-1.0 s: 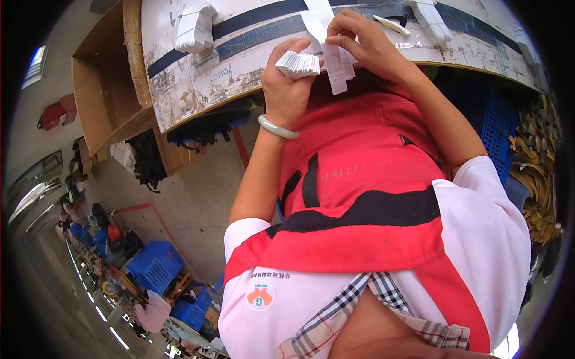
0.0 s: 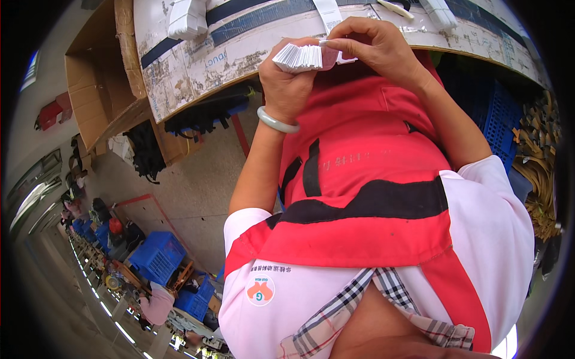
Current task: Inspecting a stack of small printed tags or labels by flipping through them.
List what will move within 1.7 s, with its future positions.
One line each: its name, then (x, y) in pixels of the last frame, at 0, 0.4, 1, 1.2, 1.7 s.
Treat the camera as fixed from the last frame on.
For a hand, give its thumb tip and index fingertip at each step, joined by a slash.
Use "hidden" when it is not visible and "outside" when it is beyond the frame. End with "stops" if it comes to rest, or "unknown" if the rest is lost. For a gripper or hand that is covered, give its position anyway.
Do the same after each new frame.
stack of white printed labels: (298, 58) (297, 59) (315, 80) (316, 76) (300, 48)
white printed label strip: (331, 20) (331, 20) (331, 20) (339, 33) (341, 48)
left hand: (318, 59)/(317, 47) (320, 59)/(319, 51) (326, 62)/(332, 59) (335, 65)/(334, 58) (317, 50)/(313, 34)
right hand: (336, 46)/(331, 43) (338, 42)/(335, 43) (328, 32)/(326, 28) (335, 8)/(337, 6) (333, 30)/(337, 27)

